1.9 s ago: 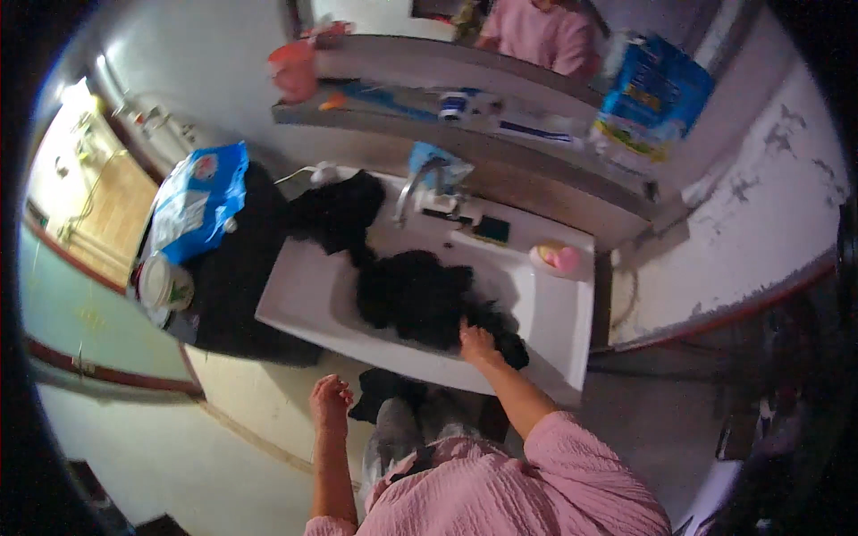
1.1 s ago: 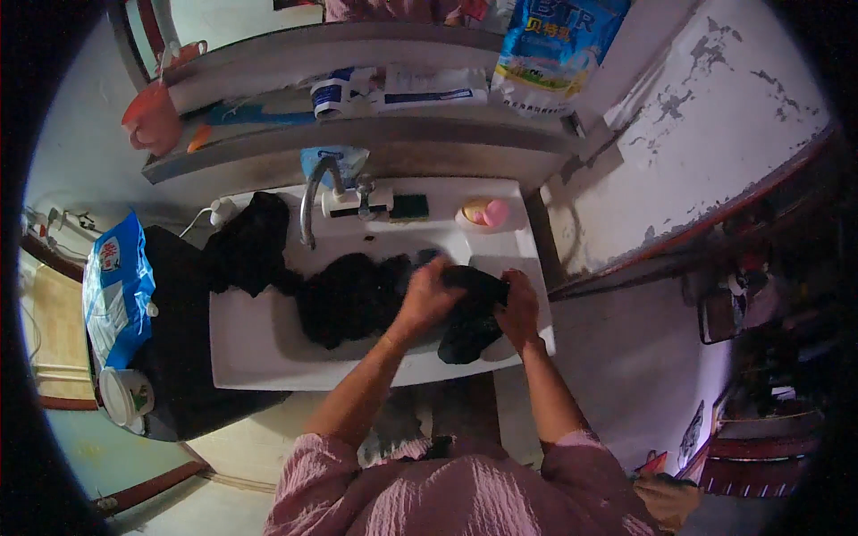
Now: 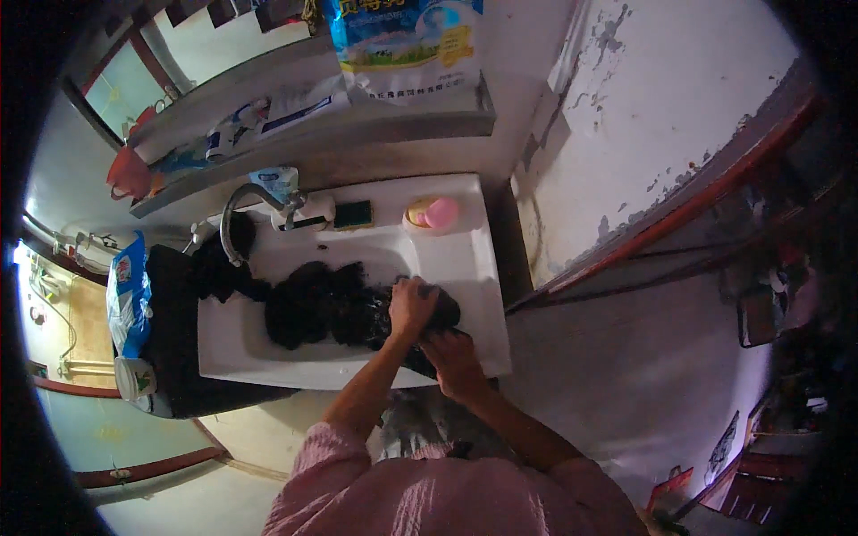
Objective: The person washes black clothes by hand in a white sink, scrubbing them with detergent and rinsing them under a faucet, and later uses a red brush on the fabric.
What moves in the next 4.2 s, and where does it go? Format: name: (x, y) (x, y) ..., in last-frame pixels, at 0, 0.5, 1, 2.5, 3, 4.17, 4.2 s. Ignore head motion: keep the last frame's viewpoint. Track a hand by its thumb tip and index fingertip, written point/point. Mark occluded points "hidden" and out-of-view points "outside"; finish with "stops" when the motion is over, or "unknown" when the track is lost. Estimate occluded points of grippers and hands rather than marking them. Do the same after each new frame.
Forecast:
wet black garment: (418, 319) (422, 321) (426, 320) (433, 329) (432, 334) (433, 325) (437, 324)
left hand: (434, 295)/(417, 292) (453, 291)/(443, 288) (455, 290)/(447, 290) (454, 331)/(449, 313) (455, 337)/(446, 324) (411, 293)/(400, 287) (417, 298)/(406, 294)
right hand: (438, 366)/(433, 348) (439, 372)/(425, 355) (440, 375)/(427, 360) (439, 395)/(437, 378) (430, 388)/(426, 368) (428, 384)/(423, 360) (430, 384)/(425, 360)

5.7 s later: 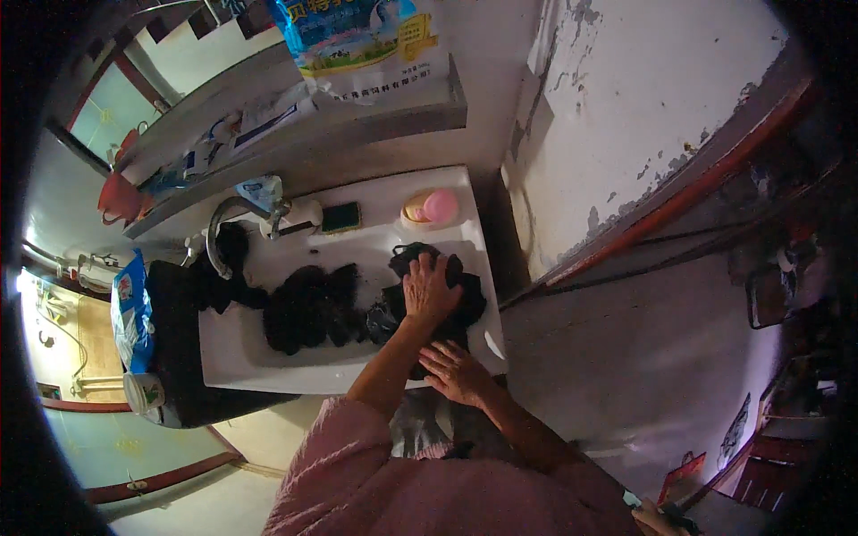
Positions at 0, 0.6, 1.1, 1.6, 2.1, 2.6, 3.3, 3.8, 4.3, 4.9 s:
wet black garment: (432, 303) (434, 310) (394, 286) (430, 317) (435, 321) (439, 324) stops
left hand: (455, 287)/(442, 271) (431, 267)/(413, 268) (425, 317)/(410, 299) (388, 277)/(370, 284) (437, 326)/(422, 322) (421, 286)/(402, 269) (442, 319)/(438, 300) (443, 304)/(437, 282) (437, 297)/(436, 282) (448, 323)/(447, 318)
right hand: (428, 379)/(422, 357) (435, 372)/(425, 355) (458, 322)/(458, 300) (450, 366)/(445, 334) (449, 366)/(442, 332) (445, 365)/(439, 333) (462, 360)/(444, 344) (458, 363)/(442, 351) (457, 363)/(449, 353) (459, 363)/(451, 352)

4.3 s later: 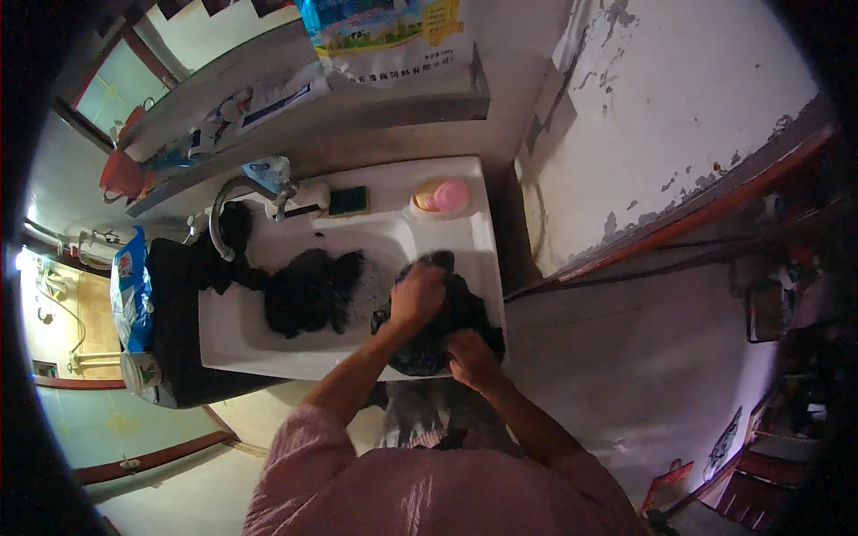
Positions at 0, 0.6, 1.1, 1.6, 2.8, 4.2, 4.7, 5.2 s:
wet black garment: (440, 319) (443, 316) (428, 310) (434, 323) (449, 304) (423, 293) (431, 298) (434, 309)
left hand: (440, 289)/(440, 273) (450, 316)/(449, 311) (456, 328)/(455, 302) (455, 371)/(452, 350) (465, 365)/(464, 346) (401, 325)/(405, 300) (486, 351)/(484, 322) (468, 370)/(475, 353)
right hand: (456, 356)/(449, 346) (458, 356)/(451, 345) (439, 293)/(445, 271) (439, 319)/(445, 315) (447, 269)/(458, 272) (464, 324)/(474, 309) (400, 285)/(408, 255) (435, 296)/(445, 288)

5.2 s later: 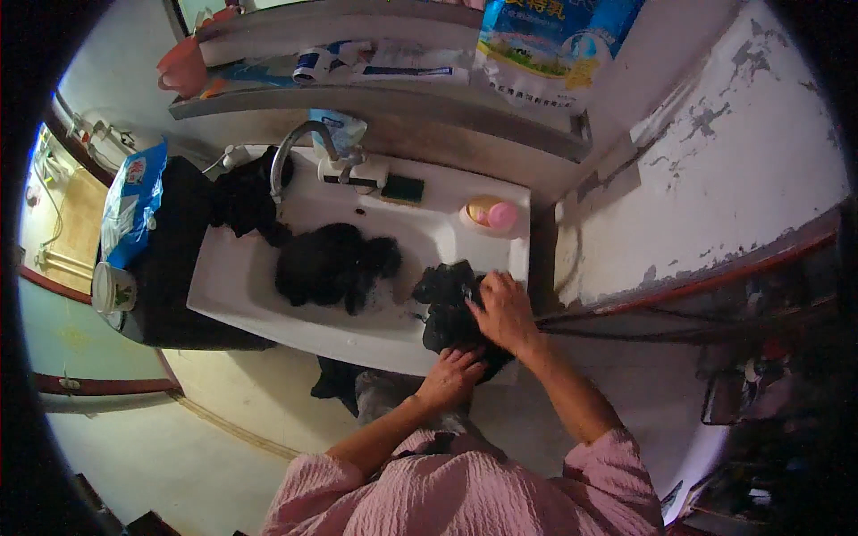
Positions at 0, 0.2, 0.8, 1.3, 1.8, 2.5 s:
wet black garment: (461, 315) (467, 316) (479, 314) (478, 316) (478, 317) (487, 326)
left hand: (474, 381)/(486, 366) (472, 381)/(481, 372) (470, 386)/(480, 378) (475, 377)/(487, 368) (475, 376)/(485, 365) (496, 325)/(482, 311)
right hand: (469, 303)/(480, 297) (470, 322)/(473, 317) (473, 305)/(473, 293) (476, 319)/(478, 304) (476, 314)/(481, 302) (470, 364)/(468, 347)

